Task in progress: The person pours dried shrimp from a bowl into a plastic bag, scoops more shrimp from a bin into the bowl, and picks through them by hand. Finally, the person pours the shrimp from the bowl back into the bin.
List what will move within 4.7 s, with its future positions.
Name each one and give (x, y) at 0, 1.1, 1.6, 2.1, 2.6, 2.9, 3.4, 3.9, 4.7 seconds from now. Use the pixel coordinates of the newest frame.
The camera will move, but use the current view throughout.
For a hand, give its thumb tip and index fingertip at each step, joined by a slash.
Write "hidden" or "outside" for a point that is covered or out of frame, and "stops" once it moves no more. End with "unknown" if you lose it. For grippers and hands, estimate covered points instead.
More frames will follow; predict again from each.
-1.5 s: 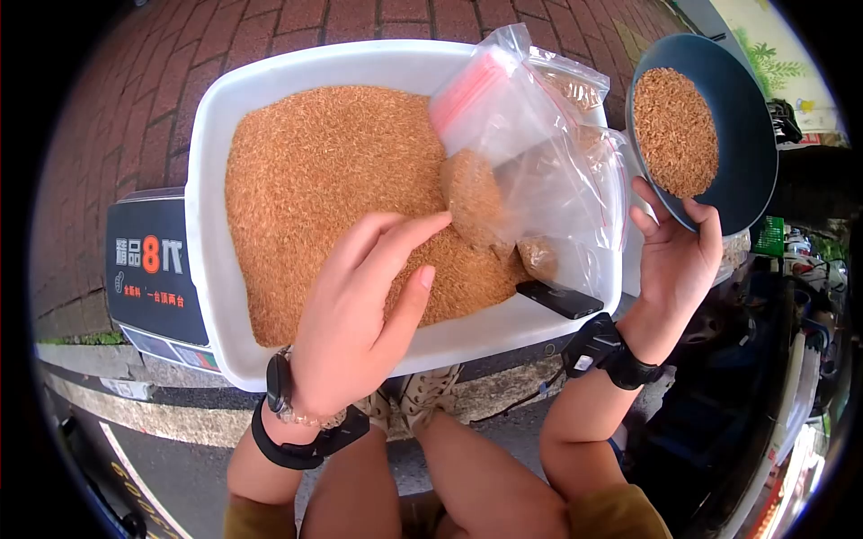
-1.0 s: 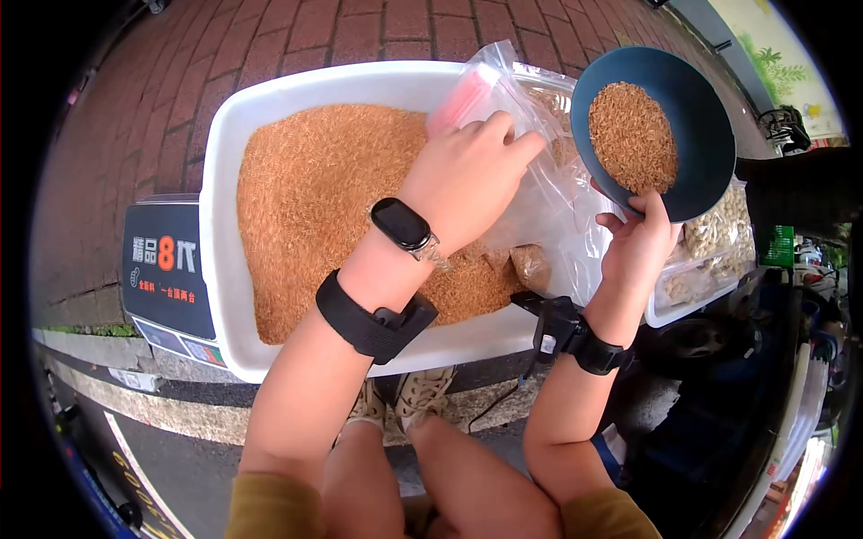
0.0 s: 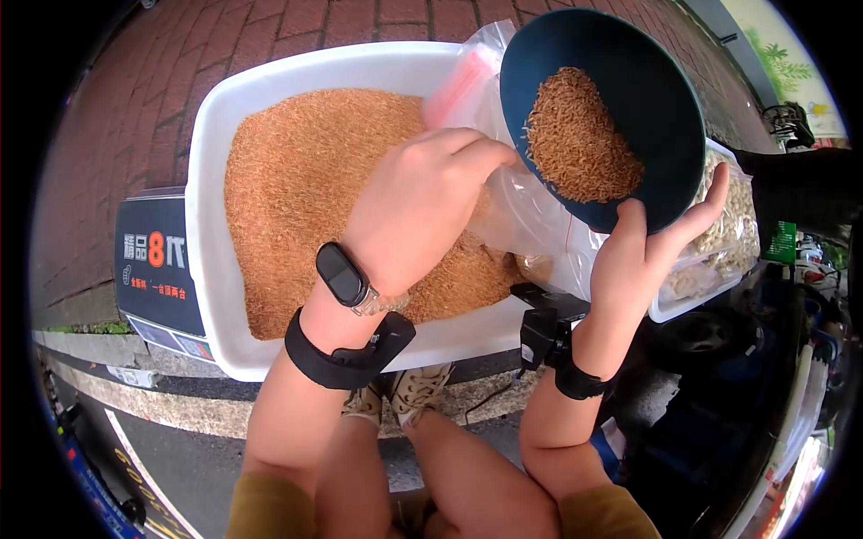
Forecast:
dark teal bowl: (603, 121) (630, 126) (329, 176) (365, 178) (351, 238) (354, 242) (360, 246) (366, 235) (364, 237)
clear zip bag partly filled with dried shrimp: (523, 216) (480, 196) stops
left hand: (476, 164)/(501, 156) (300, 165)/(302, 138) (261, 231)/(261, 223) (253, 233)/(264, 224) (267, 252)/(291, 221) (263, 258)/(292, 224) (281, 265)/(292, 222) (321, 276)/(300, 216) (319, 279)/(296, 221)
right hand: (643, 204)/(727, 170) (600, 224)/(664, 172) (391, 197)/(346, 123) (392, 213)/(398, 164) (387, 292)/(389, 253) (412, 278)/(401, 247) (420, 274)/(407, 244) (407, 270)/(427, 216) (403, 282)/(419, 222)

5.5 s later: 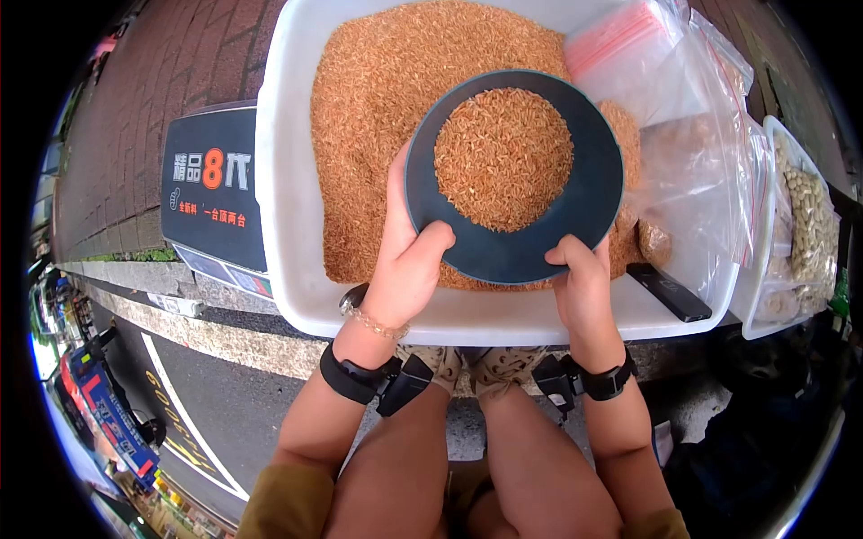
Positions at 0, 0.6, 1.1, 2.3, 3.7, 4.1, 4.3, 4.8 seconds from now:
dark teal bowl: (514, 177) (538, 220) (538, 225) (520, 189) (522, 198) (530, 211) stops
left hand: (444, 227)/(420, 141) (468, 247)/(463, 155) (468, 252)/(478, 168) (452, 234)/(436, 148) (458, 236)/(452, 144) (469, 247)/(465, 150) stops
right hand: (554, 243)/(562, 191) (591, 213)/(589, 190) (584, 207)/(583, 194) (602, 217)/(650, 178) (506, 245)/(507, 220) (482, 212)/(483, 202) (483, 206)/(482, 198) (488, 211)/(489, 205)

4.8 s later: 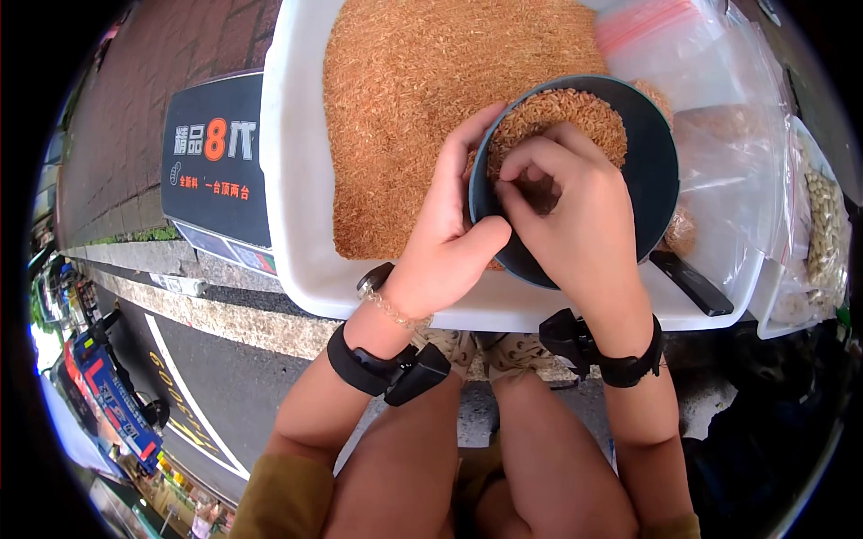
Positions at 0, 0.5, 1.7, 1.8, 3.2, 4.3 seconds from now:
dark teal bowl: (574, 181) (556, 168) (529, 133) (522, 132) (531, 128) (535, 129)
left hand: (498, 220)/(498, 113) (481, 211)/(464, 126) (464, 193)/(440, 106) (465, 189)/(431, 103) (456, 200)/(422, 111) (463, 202)/(426, 97)
right hand: (525, 183)/(526, 176) (701, 287)/(712, 284) (571, 172)/(584, 125) (558, 188)/(567, 132) (580, 203)/(602, 128) (576, 199)/(588, 141)

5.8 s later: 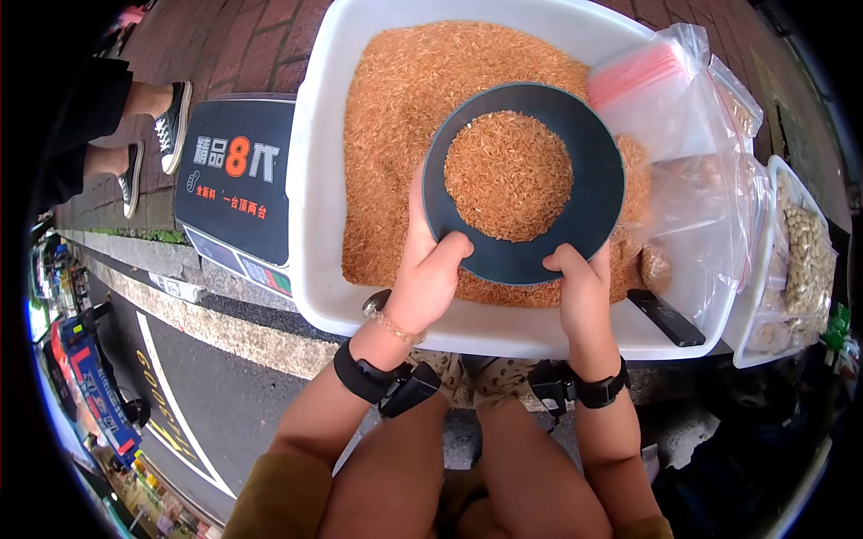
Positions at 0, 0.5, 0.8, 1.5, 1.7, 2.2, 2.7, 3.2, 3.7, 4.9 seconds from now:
dark teal bowl: (523, 183) (524, 187) (508, 180) (506, 182) (507, 183) (511, 192) (529, 209) (527, 207) (525, 205) (495, 171)
left hand: (463, 241)/(433, 158) (454, 246)/(428, 155) (446, 217)/(431, 159) (431, 234)/(417, 156) (431, 232)/(420, 157) (433, 229)/(434, 159) (459, 253)/(459, 161) (456, 253)/(456, 161) (451, 245)/(446, 154) (416, 215)/(428, 176)
right hand: (554, 254)/(577, 190) (548, 248)/(562, 213) (542, 244)/(571, 189) (535, 252)/(575, 188) (535, 246)/(578, 187) (551, 230)/(612, 184) (498, 231)/(493, 219) (492, 226)/(491, 221) (552, 259)/(556, 249) (698, 295)/(710, 255)

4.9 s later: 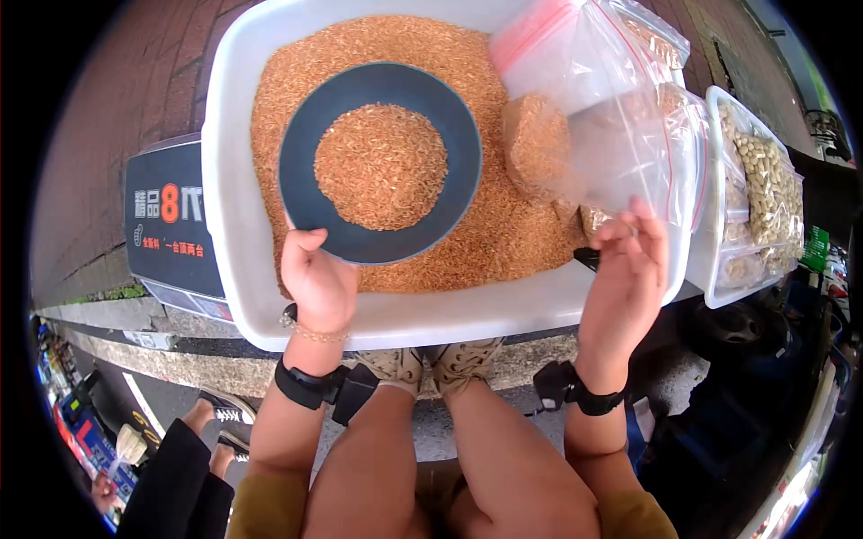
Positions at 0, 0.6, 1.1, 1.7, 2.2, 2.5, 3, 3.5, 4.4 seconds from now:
dark teal bowl: (380, 163) (396, 167) (409, 172) (409, 173) (406, 173) (408, 175) (405, 174) (400, 172) (421, 178)
left hand: (311, 226)/(318, 185) (346, 235)/(313, 170) (357, 232)/(337, 178) (354, 237)/(325, 172) (354, 237)/(328, 178) (354, 240)/(327, 174) (352, 237)/(327, 176) (349, 234)/(325, 176) (355, 246)/(323, 172)
right hand: (630, 245)/(638, 199) (434, 207)/(448, 172) (442, 240)/(468, 175) (442, 239)/(453, 194) (448, 225)/(503, 163) (539, 191)/(607, 150) (490, 199)/(509, 146) (498, 194)/(502, 147) (496, 211)/(504, 158)

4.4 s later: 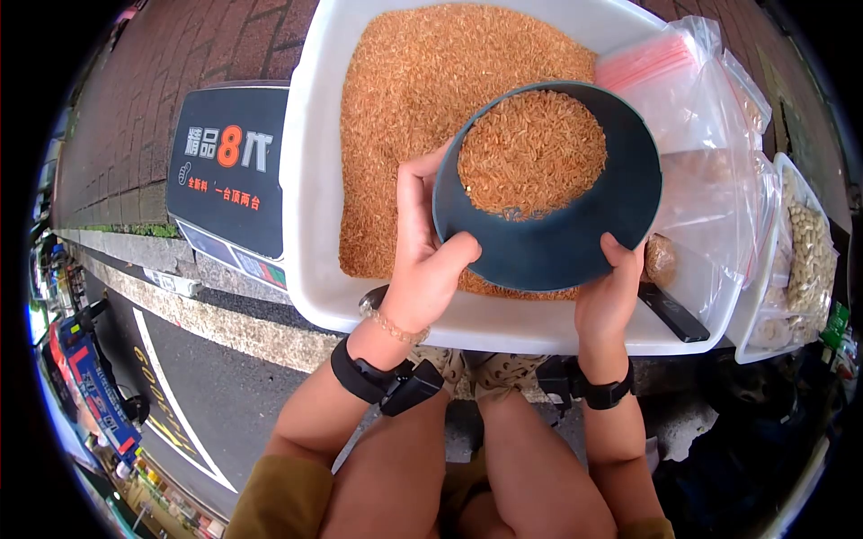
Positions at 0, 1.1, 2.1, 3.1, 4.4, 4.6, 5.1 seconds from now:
dark teal bowl: (546, 186) (519, 201) (529, 224) (526, 253) (547, 260) (547, 257) (542, 246)
left hand: (462, 237)/(446, 151) (430, 226)/(439, 152) (454, 221)/(473, 148) (478, 235)/(508, 168) (487, 238)/(517, 173) (484, 234)/(514, 180) (478, 208)/(504, 170)
right hand: (609, 236)/(616, 185) (606, 226)/(589, 192) (587, 238)/(606, 205) (545, 168)/(534, 151) (603, 181)/(604, 174) (597, 178)/(594, 169) (637, 203)/(645, 194)

